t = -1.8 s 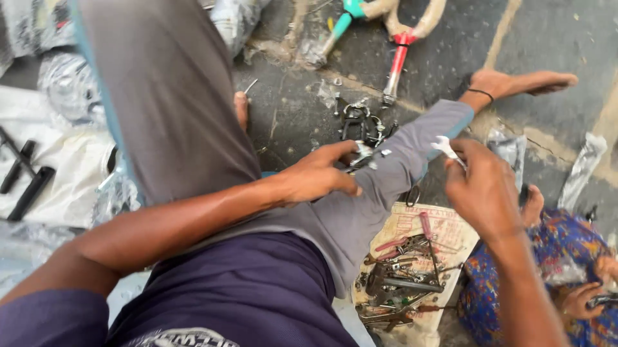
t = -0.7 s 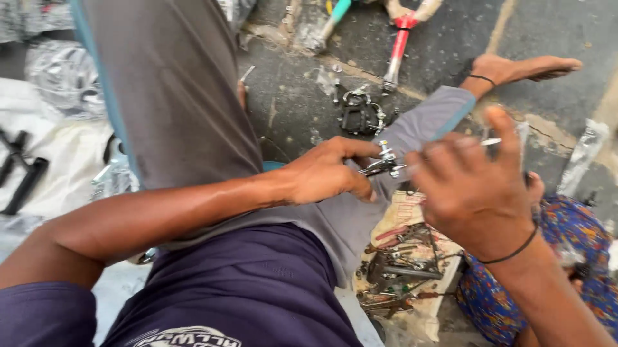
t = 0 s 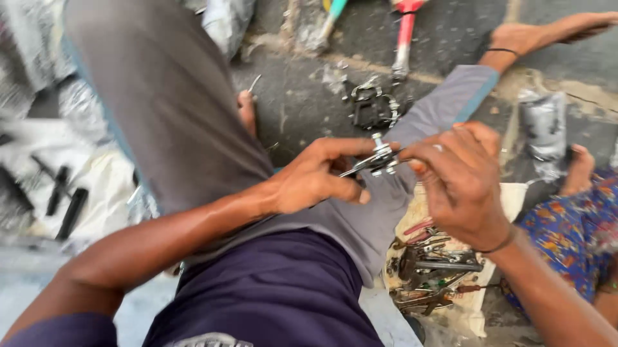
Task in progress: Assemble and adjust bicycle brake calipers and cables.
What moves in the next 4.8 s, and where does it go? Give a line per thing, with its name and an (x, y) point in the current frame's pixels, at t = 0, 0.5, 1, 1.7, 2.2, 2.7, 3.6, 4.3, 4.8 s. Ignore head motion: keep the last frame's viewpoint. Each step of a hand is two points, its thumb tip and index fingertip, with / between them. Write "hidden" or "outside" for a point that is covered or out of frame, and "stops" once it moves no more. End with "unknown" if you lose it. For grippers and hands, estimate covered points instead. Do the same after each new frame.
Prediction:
small silver open-end wrench: (442, 149) (410, 163) (428, 165) (410, 168) (389, 155) (356, 157) (416, 132) (329, 183) (338, 187)
black brake caliper with short silver bolt: (377, 161) (378, 150) (381, 155) (364, 147) (345, 181) (341, 139) (320, 155) (309, 191) (301, 194)
left hand: (366, 195)/(395, 148) (379, 176)/(391, 129) (381, 182)/(400, 139) (354, 225)/(376, 116) (352, 145)/(373, 127) (338, 136)/(349, 122) (326, 185)/(336, 148) (309, 210)/(321, 184) (309, 223)/(313, 177)
right hand: (421, 160)/(413, 151) (406, 153)/(399, 156) (395, 168)/(399, 164) (419, 166)/(387, 158) (383, 163)/(378, 148) (355, 167)/(354, 160) (403, 175)/(395, 162) (325, 189)/(329, 177) (324, 189)/(333, 180)

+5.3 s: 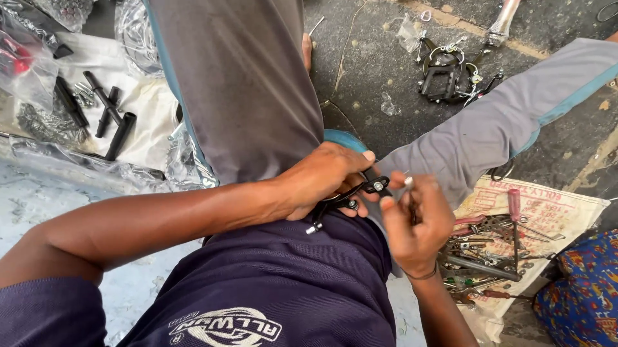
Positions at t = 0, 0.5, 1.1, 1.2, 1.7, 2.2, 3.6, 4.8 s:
small silver open-end wrench: (409, 193) (395, 199) (395, 192) (391, 194) (405, 195) (384, 224) (400, 185) (369, 201)
black brake caliper with short silver bolt: (353, 191) (358, 192) (362, 191) (362, 189) (369, 192) (368, 199) (375, 186) (351, 186)
left hand: (370, 154)/(377, 182) (383, 152)/(380, 191) (381, 154)/(377, 195) (382, 156)/(377, 198) (384, 157)/(383, 194) (382, 158)/(385, 191) (387, 159)/(386, 192) (363, 148)/(359, 196)
right hand: (391, 191)/(398, 176) (382, 191)/(388, 185) (378, 192)/(389, 186) (378, 190)/(387, 185) (420, 198)/(405, 181) (397, 221)/(395, 220) (400, 193)/(413, 194) (379, 209)/(366, 209)

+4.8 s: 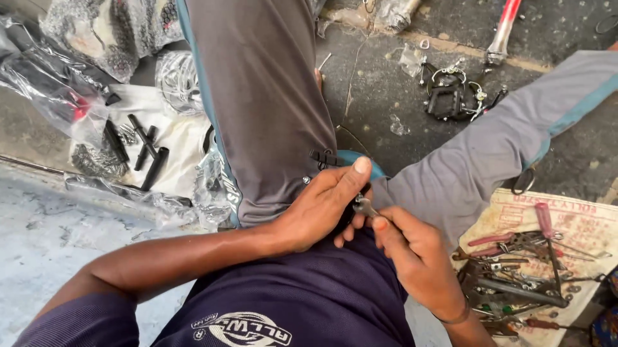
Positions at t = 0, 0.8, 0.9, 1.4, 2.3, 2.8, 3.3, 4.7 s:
small silver open-end wrench: (373, 214) (345, 200) (343, 204) (363, 193) (379, 197) (395, 210) (396, 204) (409, 214)
black brake caliper with short silver bolt: (351, 199) (335, 191) (336, 195) (343, 202) (354, 204) (360, 206) (361, 206) (370, 212)
left hand: (358, 163)/(361, 209) (347, 155)/(363, 197) (341, 149)/(363, 193) (351, 148)/(366, 196) (356, 144)/(373, 183) (360, 156)/(377, 188) (365, 156)/(382, 199) (377, 169)/(387, 207)
right hand: (382, 221)/(372, 223) (345, 225)/(365, 207) (341, 218)/(356, 207) (357, 197)/(372, 198) (367, 205)/(375, 189) (377, 204)/(383, 200) (375, 199)/(388, 198) (412, 225)/(414, 218)

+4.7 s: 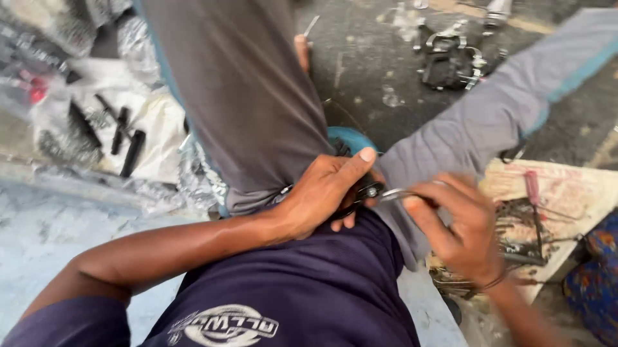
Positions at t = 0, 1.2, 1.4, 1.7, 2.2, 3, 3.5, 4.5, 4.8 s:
small silver open-end wrench: (400, 194) (393, 196) (393, 193) (380, 188) (530, 98) (499, 101) (500, 149) (480, 144) (455, 135)
black brake caliper with short silver bolt: (359, 195) (362, 196) (363, 194) (355, 189) (190, 181) (183, 170) (180, 165) stops
black brake caliper with long silver bolt: (446, 64) (446, 64) (446, 64) (446, 64) (446, 64) (439, 100) (429, 181) (466, 114) (424, 103)
left hand: (365, 149)/(377, 187) (373, 157)/(382, 192) (371, 156)/(380, 193) (360, 148)/(373, 184) (177, 91)/(213, 123) (237, 5)/outside (403, 94)/(406, 106) (387, 154)/(433, 98) (384, 143)/(426, 65)
right hand: (404, 206)/(406, 198) (399, 200)/(416, 196) (397, 203)/(410, 194) (377, 197)/(391, 200) (493, 109)/(482, 119) (481, 95)/(476, 103) (523, 162)/(490, 155) (469, 145)/(451, 140) (448, 143)/(436, 138)

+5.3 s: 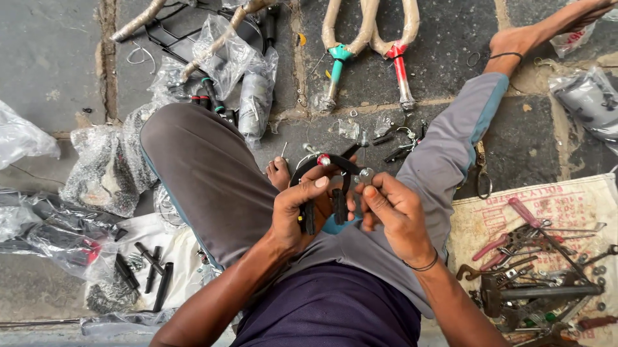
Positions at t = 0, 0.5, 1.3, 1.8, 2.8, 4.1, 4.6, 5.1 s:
small silver open-end wrench: (373, 183) (361, 185) (388, 204) (379, 168) hidden (407, 223) (398, 221) (409, 206)
black brake caliper with long silver bolt: (326, 172) (319, 177) (327, 185) (335, 191) (314, 204) (346, 211) (346, 213) (355, 217)
left hand: (323, 180)/(352, 161) (312, 166)/(343, 181) (313, 170)/(348, 181) (325, 184)/(354, 189) (319, 217)/(337, 183) (356, 239)/(358, 184) (363, 247)/(357, 189) (366, 251)/(364, 195)
right hand: (372, 189)/(363, 195) (366, 211)/(376, 190) (365, 195)/(373, 184) (368, 185)/(378, 157) (367, 213)/(356, 182) (394, 187)/(398, 170) (390, 183)/(396, 176) (389, 184)/(400, 184)

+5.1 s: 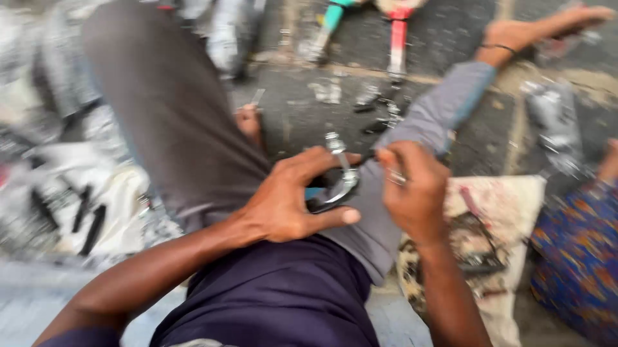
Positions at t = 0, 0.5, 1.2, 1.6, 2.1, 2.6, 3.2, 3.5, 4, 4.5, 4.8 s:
small silver open-end wrench: (397, 177) (388, 165) (377, 155) (394, 153) (422, 124) (396, 132) (399, 126) (400, 123) (392, 136) hidden hidden
black brake caliper with long silver bolt: (343, 183) (333, 185) (334, 181) (338, 169) (323, 161) (331, 167) (330, 163) (331, 170) (331, 177) (327, 164) (329, 162)
left hand: (353, 222)/(355, 160) (347, 214)/(347, 157) (349, 207)/(347, 156) (337, 202)/(347, 153) (328, 189)/(341, 152) (329, 194)/(340, 173) (326, 199)/(351, 156) (328, 202)/(350, 164) (333, 203)/(351, 177) (326, 201)/(348, 150) (325, 201)/(347, 146)
right hand: (381, 151)/(391, 153) (368, 150)/(389, 159) (359, 141)/(368, 155) (375, 148)/(379, 139) (403, 141)/(409, 128) (385, 167)/(357, 151) (396, 153)/(371, 142) (370, 168)/(349, 154) (360, 174)/(346, 155) (384, 155)/(374, 146) (358, 173)/(352, 162)

